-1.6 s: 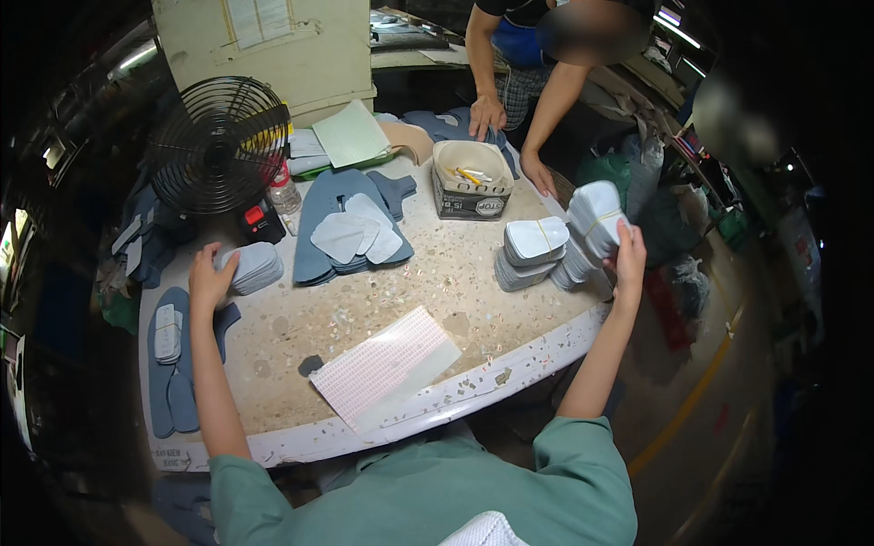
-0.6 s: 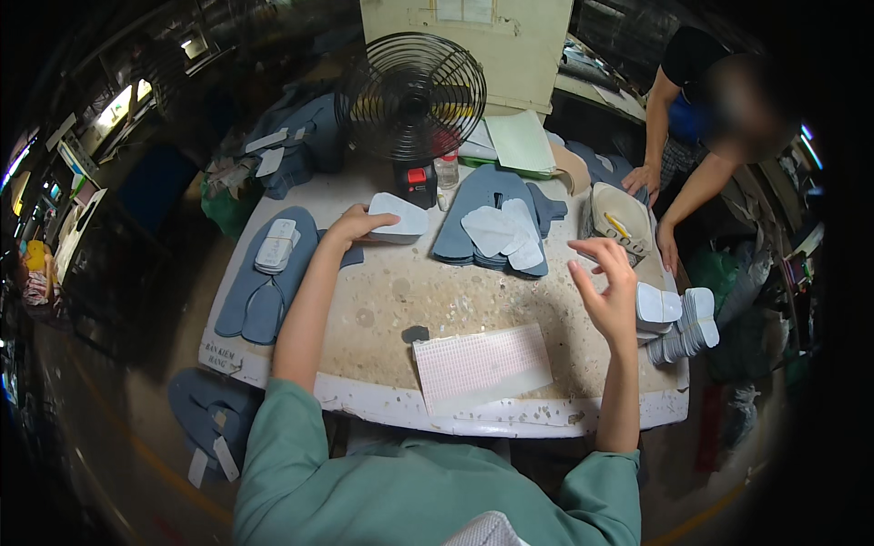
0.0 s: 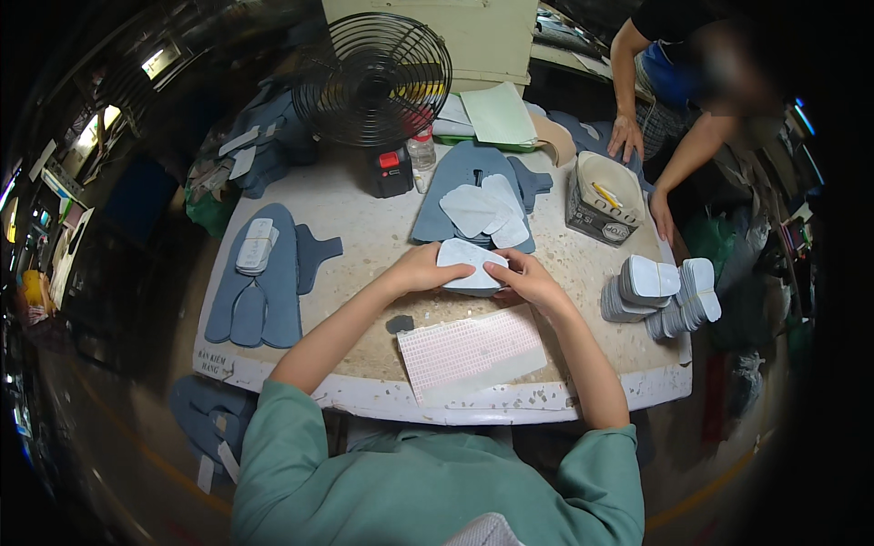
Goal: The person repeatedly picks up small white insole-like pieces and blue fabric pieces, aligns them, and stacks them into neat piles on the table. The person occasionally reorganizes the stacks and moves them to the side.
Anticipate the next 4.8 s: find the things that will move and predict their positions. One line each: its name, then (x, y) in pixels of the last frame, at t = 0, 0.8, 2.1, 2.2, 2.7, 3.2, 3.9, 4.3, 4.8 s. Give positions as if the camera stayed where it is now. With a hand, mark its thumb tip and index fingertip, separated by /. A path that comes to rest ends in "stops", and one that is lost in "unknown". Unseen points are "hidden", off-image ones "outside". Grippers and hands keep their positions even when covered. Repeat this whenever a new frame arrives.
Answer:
pink sticker sheet: (472, 354) (462, 357) (507, 322) (507, 321) (493, 319) (485, 311) (484, 318) (488, 321) (488, 327)
left hand: (470, 271)/(457, 259) (459, 267)/(451, 273) (469, 295)/(468, 292) (466, 291)/(465, 290) (470, 292)/(466, 287) (459, 274)/(461, 274) (462, 278)/(463, 280) (467, 283)/(467, 286) (464, 289)/(470, 288)
right hand: (491, 255)/(487, 259) (461, 333)/(455, 314) (495, 287)/(500, 282) (498, 285)/(501, 276) (496, 289)/(498, 269) (506, 271)/(509, 262) (500, 277)/(499, 259) (495, 281)/(491, 245) (487, 291)/(475, 253)

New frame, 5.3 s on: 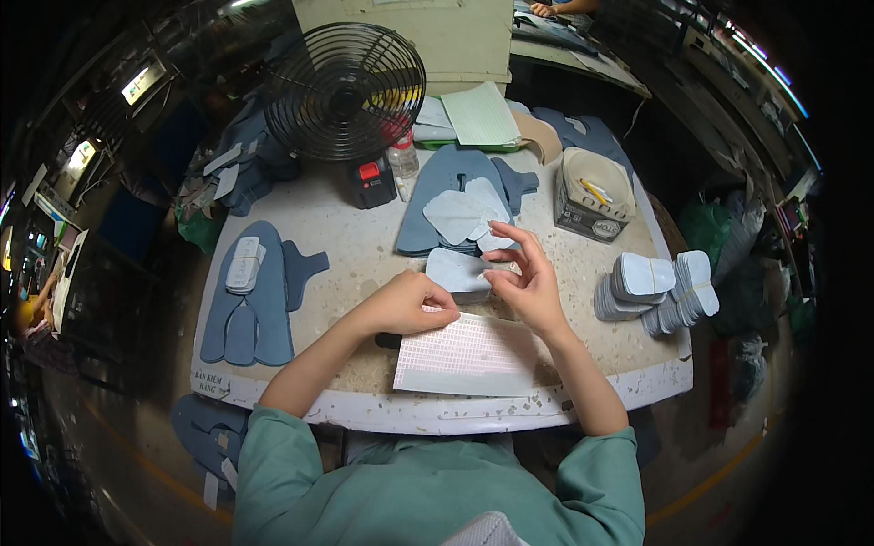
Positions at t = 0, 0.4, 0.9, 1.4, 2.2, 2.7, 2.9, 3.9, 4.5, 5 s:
left hand: (456, 315)/(453, 314) (456, 316)/(454, 310) (455, 325)/(444, 320) (460, 296)/(470, 264) (462, 290)/(470, 259) (456, 286)/(465, 263) (457, 275)/(467, 254) (463, 299)/(464, 266) (461, 277)/(469, 259) (464, 292)/(467, 270)
right hand: (489, 279)/(491, 223) (475, 301)/(460, 244) (484, 277)/(480, 240) (487, 273)/(491, 270) (487, 276)/(480, 235) (504, 261)/(505, 221) (488, 276)/(484, 235) (498, 266)/(494, 210) (490, 271)/(488, 222) (512, 261)/(516, 197)

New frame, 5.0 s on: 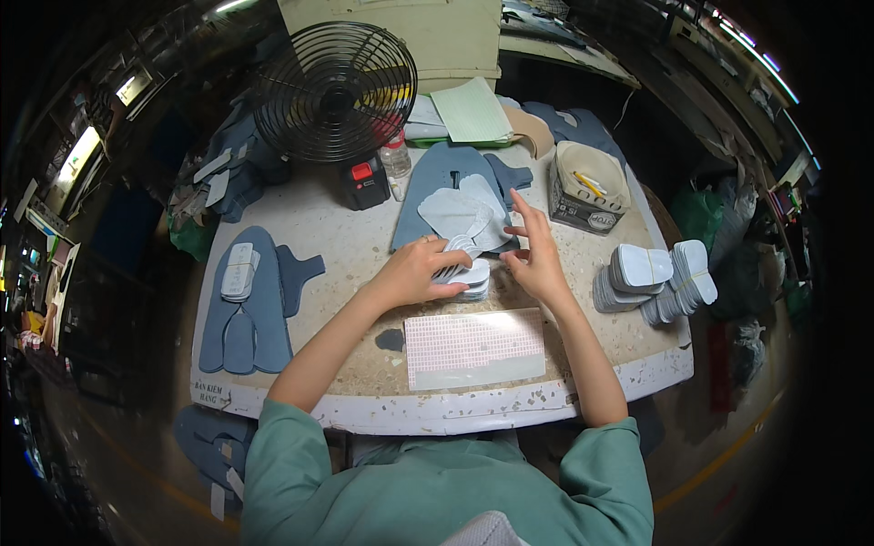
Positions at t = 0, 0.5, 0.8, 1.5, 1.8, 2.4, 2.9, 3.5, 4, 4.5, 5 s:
pink sticker sheet: (475, 349) (475, 349) (475, 349) (475, 349) (475, 349) (475, 349) (475, 349) (475, 349) (475, 349) (475, 349) (503, 296)
small batch of pale blue pieces: hidden hidden hidden hidden hidden hidden hidden hidden (470, 264) (547, 248) (560, 244)
left hand: (463, 290)/(465, 268) (456, 282)/(462, 262) (458, 289)/(468, 268) (450, 292)/(471, 279) (451, 294)/(469, 280) (464, 303)/(472, 280) (457, 288)/(469, 267) (450, 283)/(460, 261) (450, 279)/(449, 266) (435, 327)/(431, 316) (453, 258)/(455, 260)
right hand: (509, 256)/(512, 192) (487, 271)/(459, 216) (499, 262)/(488, 216) (484, 277)/(478, 238) (483, 277)/(477, 237) (488, 276)/(480, 233) (507, 261)/(502, 223) (495, 250)/(497, 223) (490, 250)/(484, 233) (566, 230)/(571, 215) (491, 261)/(491, 251)

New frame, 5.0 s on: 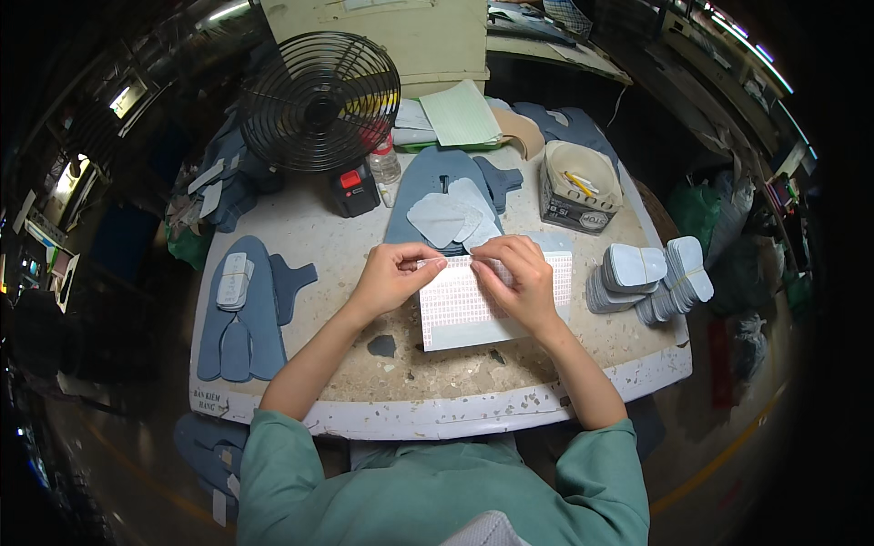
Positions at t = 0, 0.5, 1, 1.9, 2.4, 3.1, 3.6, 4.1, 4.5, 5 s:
pink sticker sheet: (492, 300) (493, 308) (497, 315) (502, 351) (500, 340) stops
left hand: (442, 264)/(444, 265) (445, 270)/(448, 271) (452, 278)/(453, 281) (448, 311)/(443, 309) (448, 300)/(454, 270) stops
right hand: (479, 265)/(479, 256) (480, 270)/(479, 259) (472, 279)/(468, 245) (480, 275)/(473, 238) (475, 277)/(480, 273) (475, 282)/(471, 258) (474, 282)/(472, 263) (472, 286)/(473, 264) (480, 277)/(483, 261) (482, 281)/(471, 223)

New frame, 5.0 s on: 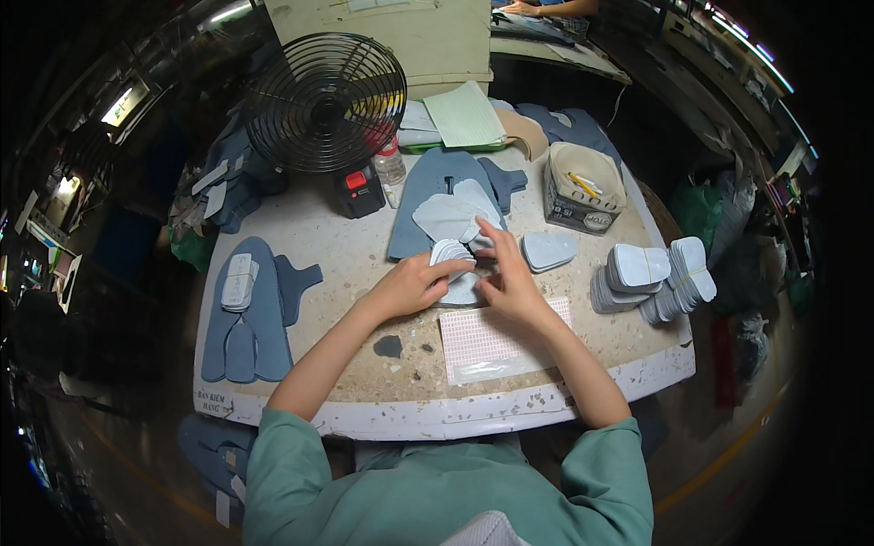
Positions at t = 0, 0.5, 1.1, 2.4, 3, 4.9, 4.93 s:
pink sticker sheet: (505, 340) (505, 340) (505, 340) (511, 308) (508, 315) (510, 338) (510, 338)
small batch of pale blue pieces: hidden hidden (449, 267) (551, 240) stops
left hand: (452, 295)/(462, 273) (449, 294)/(464, 274) (448, 296)/(459, 265) (457, 272)/(458, 274) (458, 276)/(461, 281) (454, 300)/(465, 276) (455, 299)/(467, 277)
right hand: (487, 282)/(477, 223) (487, 284)/(470, 230) (482, 256)/(473, 248) (477, 275)/(478, 264) (473, 281)/(468, 263) (482, 284)/(479, 269) (479, 286)/(476, 271)

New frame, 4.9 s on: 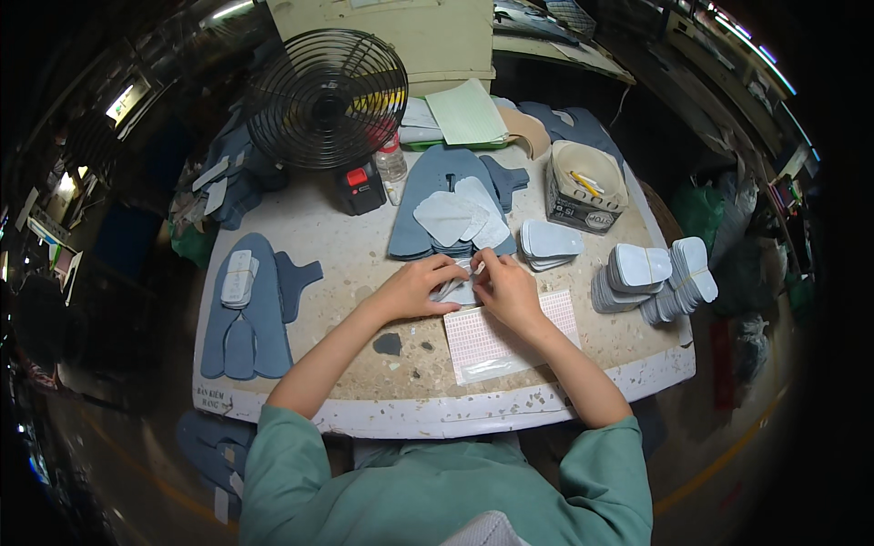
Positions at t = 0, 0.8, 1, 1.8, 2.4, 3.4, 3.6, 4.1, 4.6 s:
stack of pale blue insole-like pieces: (457, 284) (459, 281) (459, 281) (487, 206) hidden hidden hidden hidden hidden
pink sticker sheet: (511, 337) (511, 337) (511, 337) (511, 337) (511, 337) (511, 337) (511, 337) (511, 337) (503, 255)
left hand: (456, 297)/(468, 275) (451, 302)/(467, 270) (451, 284)/(454, 238) (448, 271)/(444, 239) (440, 275)/(444, 236) (432, 275)/(436, 240) (434, 276)/(438, 241) (445, 274)/(446, 245) (413, 229)/(410, 218)
right hand: (480, 284)/(477, 269) (478, 262)/(488, 260) (473, 273)/(481, 257) (473, 207)/(482, 182) (445, 220)/(468, 177) (736, 261)/(740, 255) (751, 271)/(751, 261) (568, 248)/(562, 240) (547, 254)/(541, 236)

